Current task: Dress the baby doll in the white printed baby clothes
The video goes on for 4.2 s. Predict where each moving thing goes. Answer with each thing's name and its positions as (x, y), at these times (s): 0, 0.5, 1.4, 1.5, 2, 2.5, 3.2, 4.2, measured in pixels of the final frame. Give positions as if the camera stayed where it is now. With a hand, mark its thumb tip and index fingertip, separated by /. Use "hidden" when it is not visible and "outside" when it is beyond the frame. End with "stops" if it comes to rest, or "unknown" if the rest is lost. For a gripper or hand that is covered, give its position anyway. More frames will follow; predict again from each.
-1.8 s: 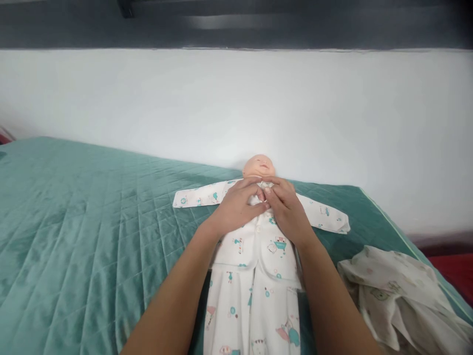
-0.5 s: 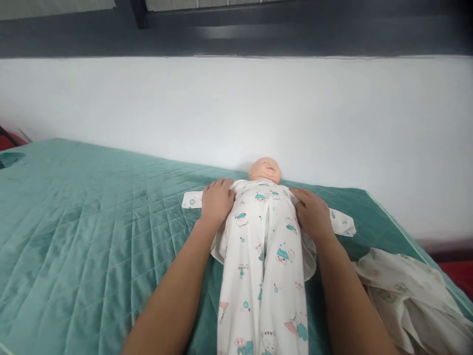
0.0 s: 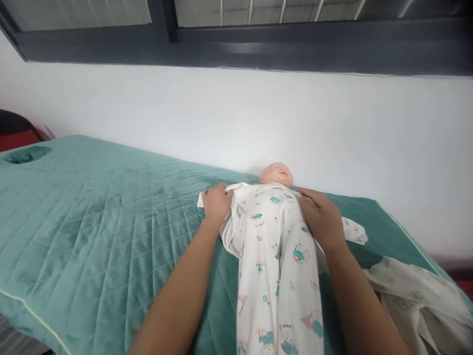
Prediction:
baby doll: (275, 217) (280, 217) (289, 218) (286, 218) (283, 217) (278, 217) (274, 212) (262, 201)
white printed baby shirt: (235, 222) (234, 230) (238, 227) (237, 226) (239, 229) (234, 232) (320, 243) (309, 237)
left hand: (229, 191)/(229, 192) (232, 189)/(231, 190) (219, 193)/(220, 184) (221, 192)/(221, 179) (233, 200)/(238, 188) (239, 201)/(247, 180) (323, 213)/(318, 202) (304, 204)/(306, 200)

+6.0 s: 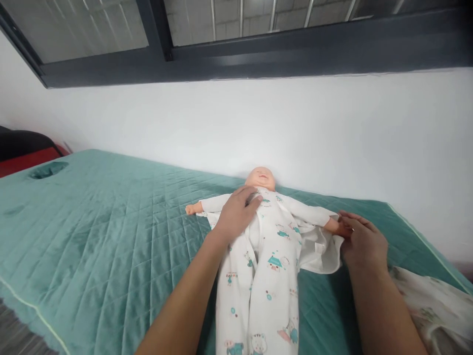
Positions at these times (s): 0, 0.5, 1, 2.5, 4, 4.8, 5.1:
white printed baby pants: (260, 276) (257, 283) (262, 291) (265, 344) outside outside outside
left hand: (260, 198)/(262, 194) (259, 202)/(257, 201) (277, 210)/(270, 215) (235, 232)/(236, 232) (248, 265)/(237, 284) (231, 246)/(231, 243) (234, 242)/(233, 226)

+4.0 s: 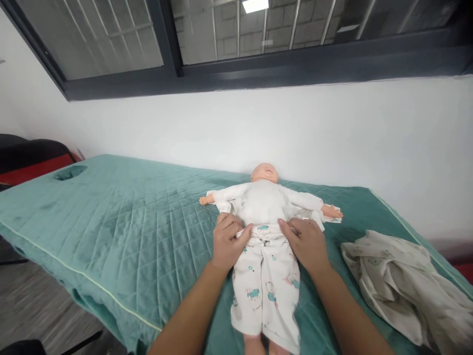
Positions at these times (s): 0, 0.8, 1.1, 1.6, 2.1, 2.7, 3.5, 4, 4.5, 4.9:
baby doll: (264, 205) (264, 205) (264, 205) (266, 207) (263, 205) (274, 233) stops
white printed baby pants: (266, 279) (264, 279) (260, 283) (260, 285) (261, 282) (268, 283) (266, 271) (265, 271) (268, 290) (270, 317)
left hand: (249, 225)/(242, 240) (236, 217)/(236, 216) (238, 215)/(237, 205) (240, 211)/(250, 205) (239, 214)/(249, 202) (251, 235)/(245, 249) (255, 244)/(247, 234) (245, 252)/(242, 254) (257, 280)/(251, 257) outside/(259, 298)
right hand: (280, 224)/(292, 238) (279, 228)/(285, 236) (241, 238)/(247, 234) (241, 251)/(234, 250) (242, 238)/(246, 235) (282, 222)/(293, 243) (286, 240)/(287, 237) (283, 240)/(290, 244) (286, 337)/(287, 305) (280, 353)/(286, 323)

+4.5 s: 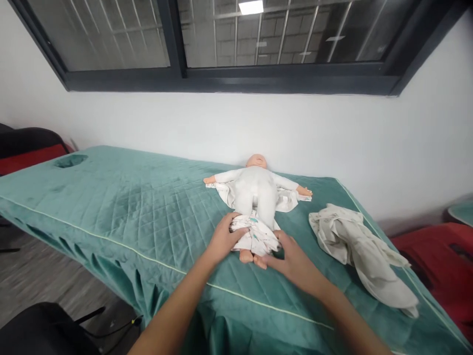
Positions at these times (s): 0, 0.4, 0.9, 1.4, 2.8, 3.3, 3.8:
white printed baby pants: (254, 236) (255, 249) (257, 280) (298, 275) hidden (287, 280) (235, 311)
left hand: (247, 230)/(243, 218) (254, 280)/(248, 239) (235, 291)/(242, 267) (211, 248)/(245, 208) unknown
right hand: (264, 257)/(266, 244) (260, 266)/(265, 253) (274, 287)/(263, 268) (365, 245)/(315, 241) unknown

